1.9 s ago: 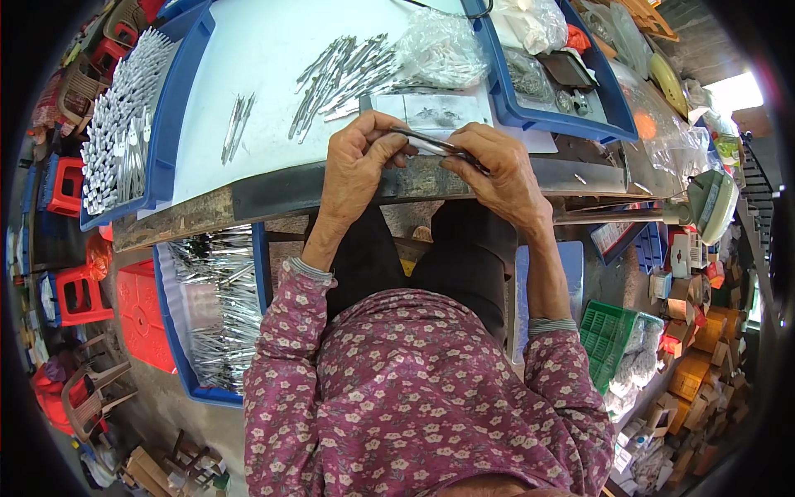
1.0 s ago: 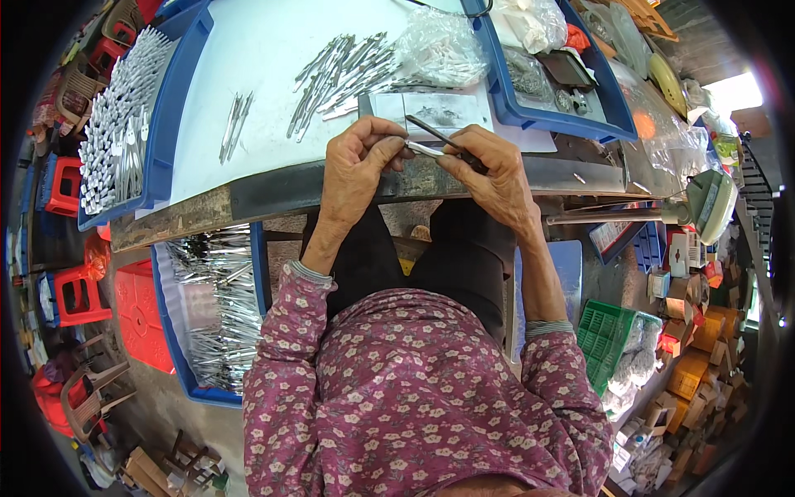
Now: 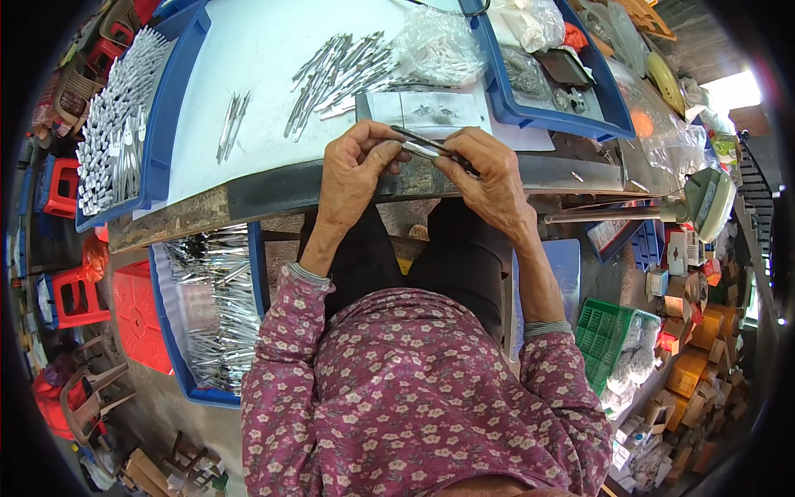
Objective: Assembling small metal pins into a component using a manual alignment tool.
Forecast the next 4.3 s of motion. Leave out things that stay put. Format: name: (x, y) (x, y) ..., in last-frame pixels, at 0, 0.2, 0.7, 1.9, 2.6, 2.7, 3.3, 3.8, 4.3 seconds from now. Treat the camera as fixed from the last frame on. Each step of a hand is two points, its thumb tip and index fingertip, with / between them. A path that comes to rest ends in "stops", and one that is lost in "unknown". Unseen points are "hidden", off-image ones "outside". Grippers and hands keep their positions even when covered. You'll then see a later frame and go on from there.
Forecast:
metal file with dark handle: (441, 149) (440, 150) (448, 139) (437, 154) (434, 161) (433, 161) (439, 161) (436, 115) (448, 70)
slim silver metal component: (416, 149) (416, 148) (419, 152) (412, 154) (410, 151) (410, 152) (411, 149) (409, 123) (401, 123)
left hand: (396, 143)/(399, 138) (396, 143)/(399, 138) (397, 144)/(401, 138) (391, 144)/(393, 135) (394, 146)/(399, 136) (394, 147)/(400, 135) (394, 145)/(402, 133) (394, 128)/(391, 122) (397, 130)/(394, 126)
right hand: (442, 164)/(449, 156) (442, 164)/(449, 156) (446, 156)/(452, 147) (435, 164)/(435, 150) (434, 168)/(425, 154) (432, 168)/(424, 155) (440, 169)/(426, 153) (447, 120)/(436, 109) (411, 88)/(407, 73)

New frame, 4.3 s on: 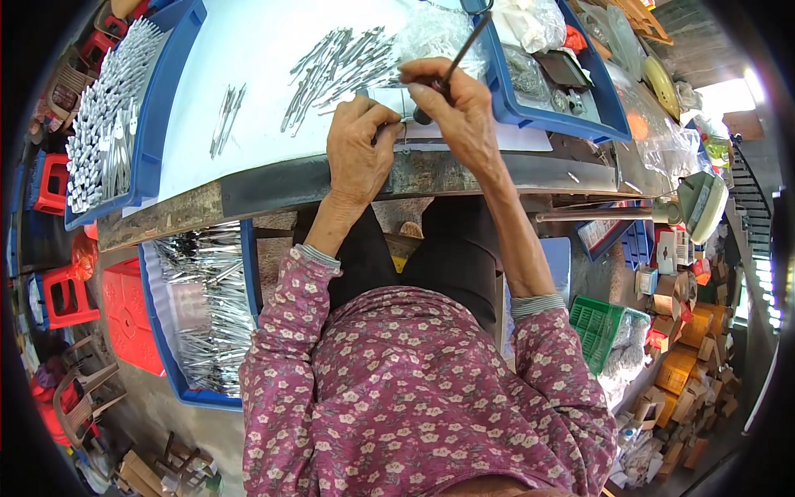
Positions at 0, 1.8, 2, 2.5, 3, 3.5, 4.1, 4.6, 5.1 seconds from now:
metal file with dark handle: (452, 68) (515, 88) (520, 91) (511, 92) (514, 90) (480, 46) (448, 42) (450, 42) (488, 36)
slim silver metal component: (400, 121) (421, 120) (405, 113) (232, 107) (233, 111) (230, 119) stops
slim silver metal component: hidden hidden hidden hidden hidden hidden (296, 94) (294, 91) (344, 103)
left hand: (396, 127)/(394, 123) (394, 124)/(391, 121) (370, 123)/(366, 121) (220, 132)/(215, 134) (223, 129)/(218, 126) (286, 111)/(282, 102) (282, 117)/(277, 114) (282, 111)/(275, 109) (328, 108)/(332, 104)
right hand: (414, 85)/(410, 70) (478, 85)/(482, 90) (487, 85)/(486, 93) (479, 88)/(478, 92) (483, 84)/(482, 91) (468, 55)/(470, 48) (452, 52)/(453, 51) (450, 52)/(457, 48) (462, 37)/(462, 36)

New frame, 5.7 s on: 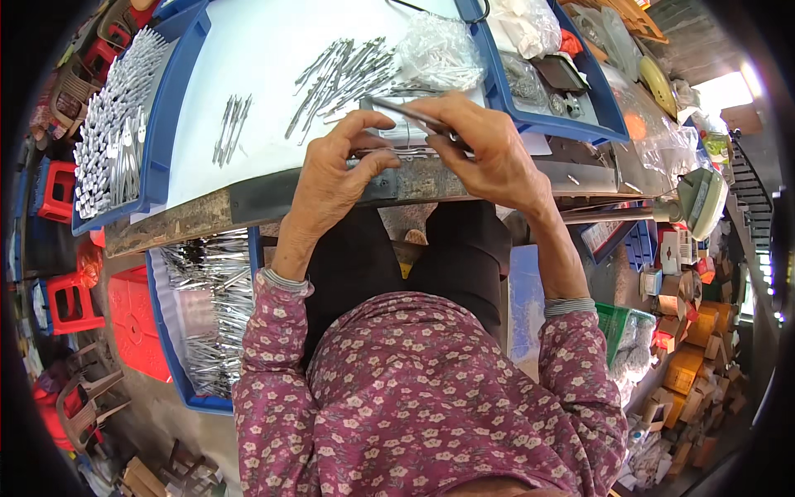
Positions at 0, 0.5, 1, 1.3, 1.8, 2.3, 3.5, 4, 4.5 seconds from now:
metal file with dark handle: (430, 121) (425, 173) (425, 176) (427, 177) (436, 185) stops
slim silver metal component: (395, 149) (389, 153) (388, 155) (391, 159) (395, 164) (396, 172) (403, 167) (404, 174) (403, 178)
left hand: (390, 154)/(386, 129) (399, 163)/(398, 122) (399, 168)/(401, 124) (399, 172)/(403, 130) (400, 177)/(410, 141) (397, 182)/(408, 152) (397, 172)/(402, 168) (396, 177)/(401, 175) (399, 187)/(400, 177)
right hand: (435, 138)/(414, 108) (439, 164)/(428, 153) (436, 166)/(424, 158) (438, 171)/(426, 163) (441, 177)/(427, 169) (439, 188)/(420, 174) (447, 182)/(425, 168) (444, 190)/(425, 176) (440, 192)/(426, 179)

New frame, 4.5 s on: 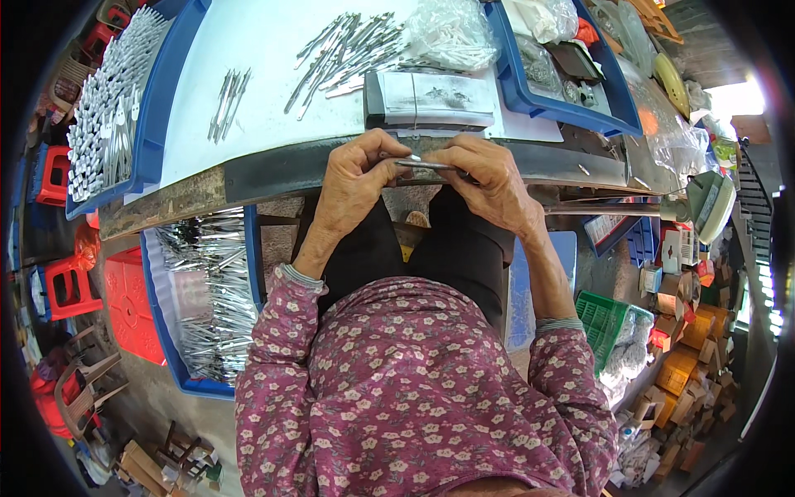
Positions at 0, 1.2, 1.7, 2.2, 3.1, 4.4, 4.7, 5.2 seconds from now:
metal file with dark handle: (445, 166) (448, 166) (449, 165) (450, 165) (452, 163) (452, 154) (449, 106) (498, 71)
slim silver metal component: (409, 157) (411, 164) (412, 164) (413, 165) (414, 165) (417, 151) (420, 107) (422, 103)
left hand: (404, 166)/(406, 156) (405, 167)/(408, 162) (406, 166)/(408, 163) (407, 167)/(409, 163) (410, 171)/(411, 165) (410, 158)/(415, 151) (412, 108)/(408, 97) (407, 104)/(413, 101)

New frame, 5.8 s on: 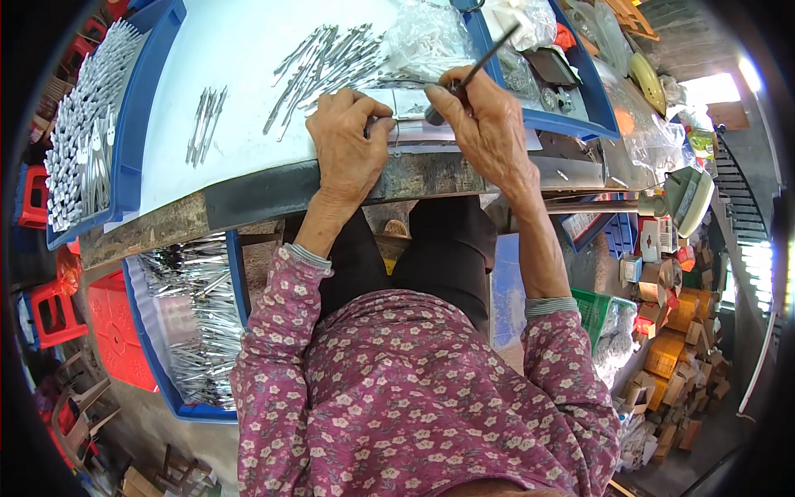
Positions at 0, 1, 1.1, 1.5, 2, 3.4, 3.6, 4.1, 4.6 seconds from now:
metal file with dark handle: (470, 77) (511, 78) (524, 73) (496, 88) (536, 86) (442, 32) (447, 32) (491, 31) (447, 66)
slim silver metal component: (400, 119) (406, 116) (403, 119) (405, 118) (429, 110) (210, 123) stops
slim silver metal component: hidden hidden hidden hidden hidden hidden hidden (275, 93) (330, 99)
left hand: (387, 123)/(386, 120) (388, 120)/(386, 118) (386, 122)/(385, 120) (388, 120)/(388, 117) (412, 115)/(411, 110) (245, 117)/(240, 106) (277, 116)/(270, 110) (257, 107)/(252, 103) (299, 114)/(295, 104)
right hand: (434, 92)/(447, 79) (467, 79)/(479, 77) (475, 71)/(486, 67) (455, 89)/(463, 90) (499, 83)/(501, 85) (445, 52)/(446, 48) (442, 49)/(446, 51) (470, 49)/(470, 51) (456, 88)/(461, 85)

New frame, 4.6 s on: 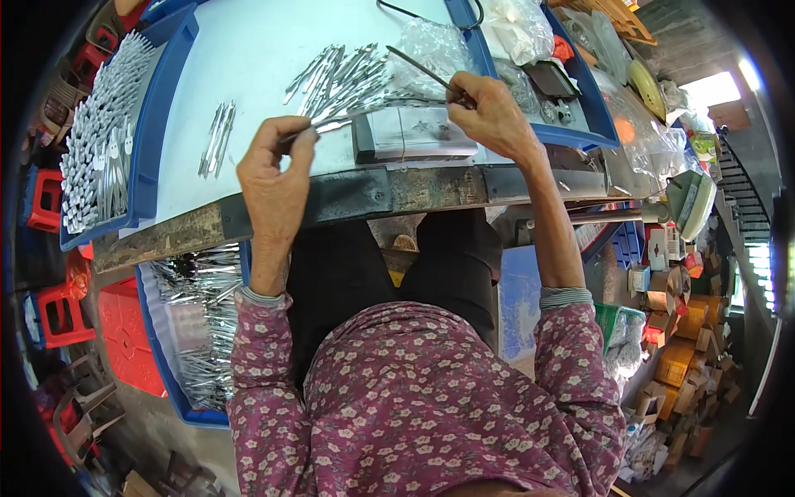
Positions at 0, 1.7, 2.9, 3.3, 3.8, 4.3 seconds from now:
metal file with dark handle: (446, 84) (437, 166) (452, 86) (461, 89) (475, 89) (483, 87)
slim silver metal component: (338, 119) (404, 138) (398, 134) stops
left hand: (309, 134)/(306, 123) (394, 133)/(407, 129) (385, 138)/(385, 131) stops
right hand: (455, 105)/(460, 102) (448, 159)/(436, 145) (419, 108)/(429, 95) (422, 105)/(441, 105) (439, 98)/(452, 101) (446, 88)/(450, 95)

